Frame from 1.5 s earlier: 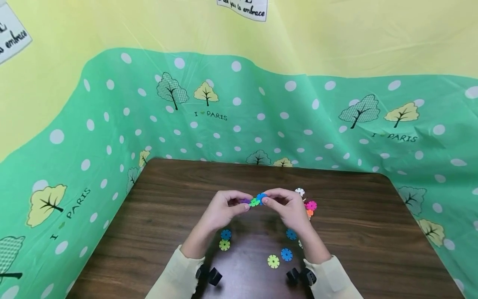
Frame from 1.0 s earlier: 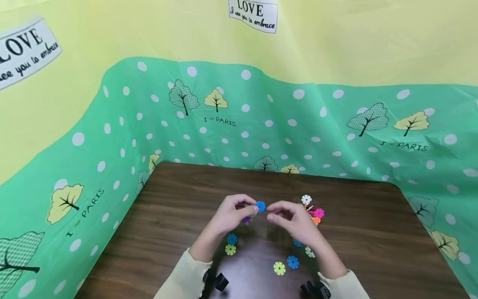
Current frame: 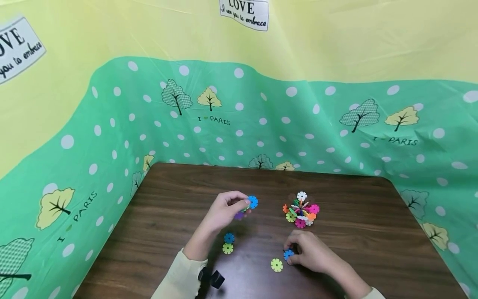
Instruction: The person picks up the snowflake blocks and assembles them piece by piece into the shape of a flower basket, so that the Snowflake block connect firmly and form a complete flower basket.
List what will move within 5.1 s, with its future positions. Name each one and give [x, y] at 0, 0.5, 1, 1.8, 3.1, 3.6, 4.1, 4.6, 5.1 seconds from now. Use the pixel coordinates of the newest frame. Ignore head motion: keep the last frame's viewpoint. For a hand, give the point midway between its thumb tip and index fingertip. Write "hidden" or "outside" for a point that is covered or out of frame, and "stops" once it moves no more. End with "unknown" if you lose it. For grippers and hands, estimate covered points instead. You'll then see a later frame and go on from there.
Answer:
purple and green snowflake block assembly: [242, 213] [241, 214] [245, 217] [246, 220] [252, 209] [245, 214] [246, 217] [245, 217] [235, 215]
blue snowflake block: [288, 255] [277, 226] [263, 202] [266, 207] [267, 201] [265, 200] [265, 203] [263, 205] [253, 200]
right hand: [293, 258] [285, 228] [274, 204] [273, 209] [273, 202] [274, 202] [274, 204] [271, 207] [265, 206]

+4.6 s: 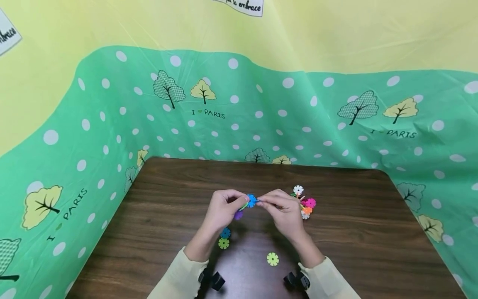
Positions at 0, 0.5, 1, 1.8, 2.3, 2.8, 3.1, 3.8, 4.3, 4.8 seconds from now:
purple and green snowflake block assembly: [240, 213] [230, 211] [228, 207] [230, 209] [230, 210] [231, 212] [233, 213] [234, 213] [235, 213] [229, 225]
blue snowflake block: [251, 201] [239, 195] [234, 191] [237, 193] hidden hidden hidden hidden hidden [238, 213]
blue snowflake block: [258, 201] [248, 196] [243, 190] [246, 193] [246, 194] [248, 197] [249, 197] [250, 197] [250, 200] [244, 202]
blue snowflake block: [226, 233] [226, 233] [226, 233] [231, 221] [255, 193] [258, 194] [257, 194] [256, 193] [254, 196] [250, 201]
left hand: [256, 201] [251, 197] [246, 190] [247, 196] [248, 195] [250, 196] [251, 198] [252, 196] [254, 198] [256, 204]
right hand: [266, 203] [261, 201] [233, 231] [239, 222] [265, 192] [268, 190] [267, 191] [266, 193] [264, 194] [258, 199]

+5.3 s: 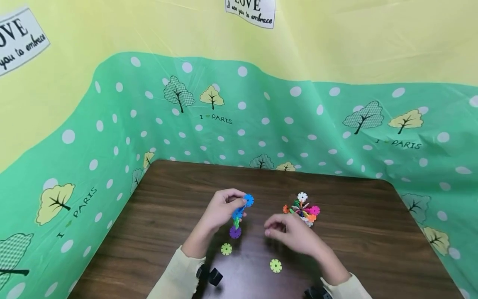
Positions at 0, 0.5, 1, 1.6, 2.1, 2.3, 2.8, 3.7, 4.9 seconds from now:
purple and green snowflake block assembly: [235, 230] [235, 231] [237, 234] [240, 235] [240, 236] [241, 236] [243, 237] [246, 241] [227, 231]
blue snowflake block: [238, 215] [238, 217] [239, 218] [241, 218] [241, 219] [241, 219] [243, 220] [244, 226] hidden
blue snowflake block: [243, 208] [244, 209] [245, 211] [247, 211] [247, 212] [247, 212] [249, 213] [249, 217] hidden
blue snowflake block: [248, 200] [250, 202] [251, 204] [253, 204] [253, 205] [253, 205] [255, 206] [255, 209] [251, 208]
lime green snowflake block: [276, 266] [275, 264] [273, 246] [263, 203] [263, 203] [263, 204] [263, 206] [263, 208] [259, 214]
left hand: [254, 201] [256, 202] [257, 204] [258, 204] [258, 205] [259, 205] [261, 205] [264, 209] [262, 211]
right hand: [272, 232] [280, 267] [278, 248] [274, 205] [272, 206] [272, 208] [272, 208] [271, 210] [314, 248]

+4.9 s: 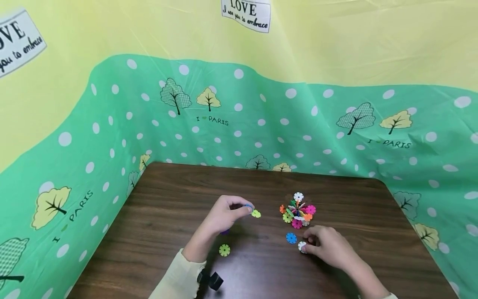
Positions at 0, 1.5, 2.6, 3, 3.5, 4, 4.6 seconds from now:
purple and green snowflake block assembly: [225, 232] [236, 230] [243, 226] [249, 227] [251, 219] [247, 209] [248, 210]
blue snowflake block: hidden [238, 216] [245, 212] [247, 213] [252, 203] [246, 193] [247, 194]
blue snowflake block: hidden hidden [249, 205] [252, 206] [258, 199] [252, 187] [251, 187]
blue snowflake block: [249, 208] [249, 201] [254, 199] [257, 200] [263, 193] [257, 180] [256, 180]
lime green snowflake block: [256, 213] [256, 203] [263, 200] [266, 199] [272, 195] [265, 181] [265, 180]
white snowflake block: [302, 247] [265, 202] [271, 200] [274, 199] [280, 196] [274, 182] [273, 181]
right hand: [310, 247] [274, 202] [279, 198] [283, 196] [290, 194] [295, 238] [298, 243]

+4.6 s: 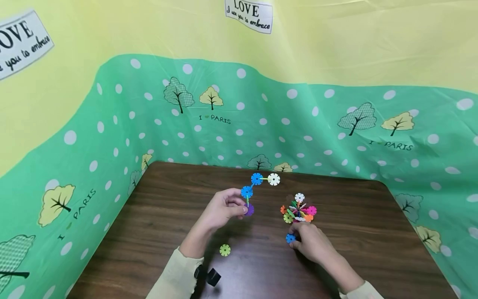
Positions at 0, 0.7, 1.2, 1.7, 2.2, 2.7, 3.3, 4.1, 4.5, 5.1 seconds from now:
purple and green snowflake block assembly: [248, 208] [246, 197] [248, 198] [248, 201] [240, 194] [244, 195] [242, 192] stops
blue snowflake block: [247, 192] [242, 183] [241, 184] [240, 188] [238, 179] [245, 180] [243, 176] [238, 174] [241, 176] [244, 178]
blue snowflake block: [252, 185] [245, 175] [243, 176] [242, 180] [243, 173] [252, 176] [249, 172] [243, 167] [247, 170] [252, 174]
blue snowflake block: [257, 179] [248, 168] [246, 168] [245, 173] [249, 167] [258, 171] [256, 167] [248, 161] [252, 164] [259, 169]
lime green snowflake block: [265, 179] [256, 166] [253, 167] [252, 170] [257, 168] [266, 173] [264, 168] [256, 161] [261, 165] [267, 173]
white snowflake block: [273, 179] [264, 166] [261, 165] [259, 168] [265, 169] [273, 176] [272, 171] [265, 160] [270, 165] [275, 176]
blue snowflake block: [291, 238] [259, 201] [257, 202] [255, 206] [244, 203] [247, 204] [245, 201] [247, 197] [247, 199] [243, 198]
lime green snowflake block: [225, 250] [225, 250] [225, 250] [225, 250] [225, 250] [224, 244] [237, 219] [255, 203] [253, 204] [248, 205]
left hand: [254, 204] [252, 195] [253, 197] [254, 202] [247, 191] [249, 190] [247, 188] [245, 186] [247, 188] [248, 189]
right hand: [298, 242] [266, 204] [263, 206] [262, 207] [248, 222] [228, 243] [243, 221] [263, 204] [262, 205] [274, 202]

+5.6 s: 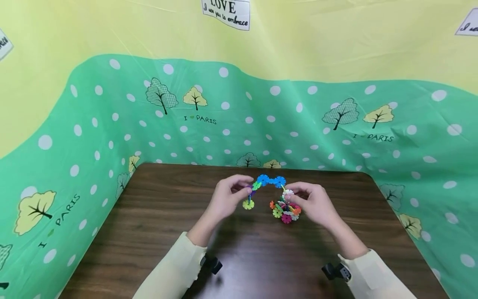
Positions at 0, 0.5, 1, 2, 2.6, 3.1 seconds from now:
purple and green snowflake block assembly: [253, 189] [269, 179] [278, 187] [279, 190] stops
blue snowflake block: [263, 180] [281, 173] [290, 183] [292, 188] stops
blue snowflake block: [271, 181] [289, 176] [297, 185] [298, 191] stops
blue snowflake block: [280, 182] [297, 178] [305, 188] [305, 194] stops
lime green snowflake block: [285, 189] [299, 185] [306, 193] [305, 198] stops
white snowflake block: [288, 195] [301, 192] [306, 197] [306, 202] stops
blue snowflake block: [249, 198] [266, 187] [272, 192] hidden hidden hidden
lime green snowflake block: [249, 204] [265, 194] [272, 196] stops
left hand: [260, 185] [271, 193] [278, 195] [279, 197] stops
right hand: [293, 194] [309, 192] [316, 198] [316, 203] stops

